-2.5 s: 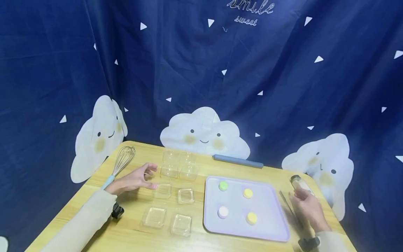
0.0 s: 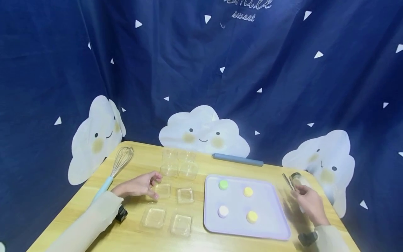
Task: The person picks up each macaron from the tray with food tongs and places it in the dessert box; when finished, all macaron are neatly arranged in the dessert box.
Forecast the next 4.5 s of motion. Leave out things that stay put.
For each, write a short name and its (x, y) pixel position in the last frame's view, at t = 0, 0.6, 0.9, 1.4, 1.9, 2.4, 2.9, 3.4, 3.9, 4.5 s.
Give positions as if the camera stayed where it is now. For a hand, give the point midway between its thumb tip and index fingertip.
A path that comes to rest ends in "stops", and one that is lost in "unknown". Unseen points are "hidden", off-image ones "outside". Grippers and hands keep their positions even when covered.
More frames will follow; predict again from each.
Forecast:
metal food tongs: (291, 185) (269, 171) (255, 171) (238, 182) (234, 184) (234, 187) (234, 187) (234, 186) (235, 176) (226, 164)
green macaron: (223, 185) (223, 185) (223, 185) (223, 185) (223, 185) (223, 184) (224, 184) (223, 182) (224, 169) (217, 158)
right hand: (294, 189) (271, 174) (257, 174) (240, 184) (236, 188) (236, 190) (235, 190) (235, 189) (235, 180) (227, 169)

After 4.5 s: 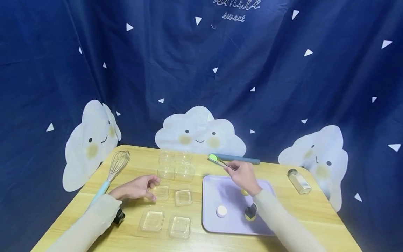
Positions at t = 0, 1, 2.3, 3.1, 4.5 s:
metal food tongs: (222, 164) (187, 166) (169, 188) (170, 188) (179, 175)
green macaron: (213, 157) (177, 162) (159, 189) stops
right hand: (223, 168) (189, 170) (171, 191) (172, 191) (181, 177)

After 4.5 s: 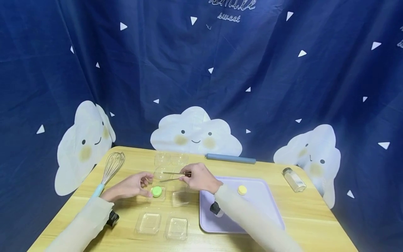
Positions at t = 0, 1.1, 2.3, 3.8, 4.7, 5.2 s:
metal food tongs: (176, 176) (221, 164) (251, 181) (255, 192) (254, 183) (248, 164)
yellow macaron: (242, 190) (242, 190) (242, 190) (242, 189) (242, 179) (238, 158)
left hand: (151, 187) (173, 188) (177, 196) stops
right hand: (178, 178) (223, 166) (253, 183) (257, 195) (257, 187) (252, 168)

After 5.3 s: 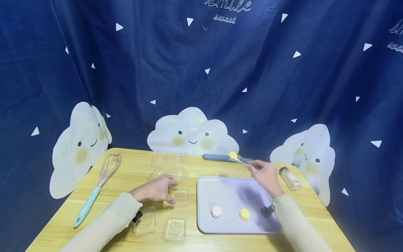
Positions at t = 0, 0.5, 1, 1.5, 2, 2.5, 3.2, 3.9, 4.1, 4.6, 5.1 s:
metal food tongs: (244, 162) (229, 159) (213, 162) (199, 172) (194, 184) (191, 192) (191, 192) (191, 192) (191, 190) (196, 185) (210, 179)
yellow macaron: (233, 155) (219, 152) (202, 156) (186, 169) (181, 184) (179, 193) (179, 195) stops
left hand: (175, 196) (175, 196) (175, 195) (175, 196) (174, 196) (175, 196) (175, 196) (176, 195) (176, 195) (175, 189) (165, 186)
right hand: (246, 165) (233, 162) (215, 165) (201, 175) (196, 188) (193, 195) (192, 197) (194, 194) (194, 192) (199, 186) (211, 180)

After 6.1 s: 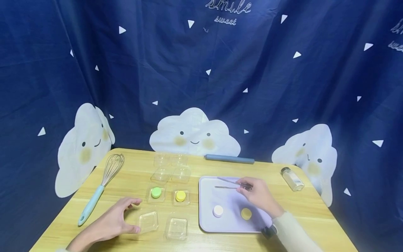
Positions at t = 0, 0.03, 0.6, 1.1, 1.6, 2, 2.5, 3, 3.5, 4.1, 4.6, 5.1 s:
metal food tongs: (234, 185) (234, 185) (237, 201) (235, 211) (234, 212) (234, 211) (234, 199) (229, 181) (208, 178) (185, 186) (171, 201) (167, 213)
pale pink macaron: (218, 211) (218, 211) (218, 211) (218, 211) (218, 210) (217, 209) (219, 194) (213, 173) (192, 171) (166, 184) (153, 203) (151, 217)
left hand: (140, 215) (140, 216) (143, 223) (144, 221) (147, 219) stops
right hand: (236, 188) (236, 189) (239, 204) (238, 215) (237, 216) (237, 214) (238, 203) (231, 184) (211, 181) (188, 189) (175, 204) (170, 215)

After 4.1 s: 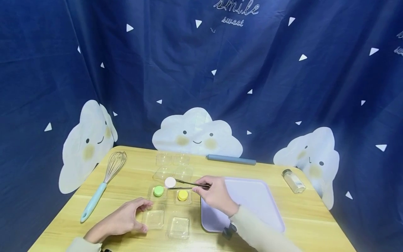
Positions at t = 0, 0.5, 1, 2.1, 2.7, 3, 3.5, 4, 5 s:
metal food tongs: (188, 185) (175, 200) (170, 212) (167, 214) (167, 211) (173, 205) (192, 190) (217, 188) (262, 205)
pale pink macaron: (170, 183) (156, 202) (154, 216) (151, 218) (151, 218) (151, 218) (151, 218) (151, 218) hidden
left hand: (150, 218) (150, 219) (150, 218) (150, 216) (148, 213) (144, 204) (161, 193) (174, 203) (176, 221)
right hand: (191, 189) (178, 203) (173, 214) (171, 214) (173, 212) (178, 205) (194, 192) (219, 191) (264, 208)

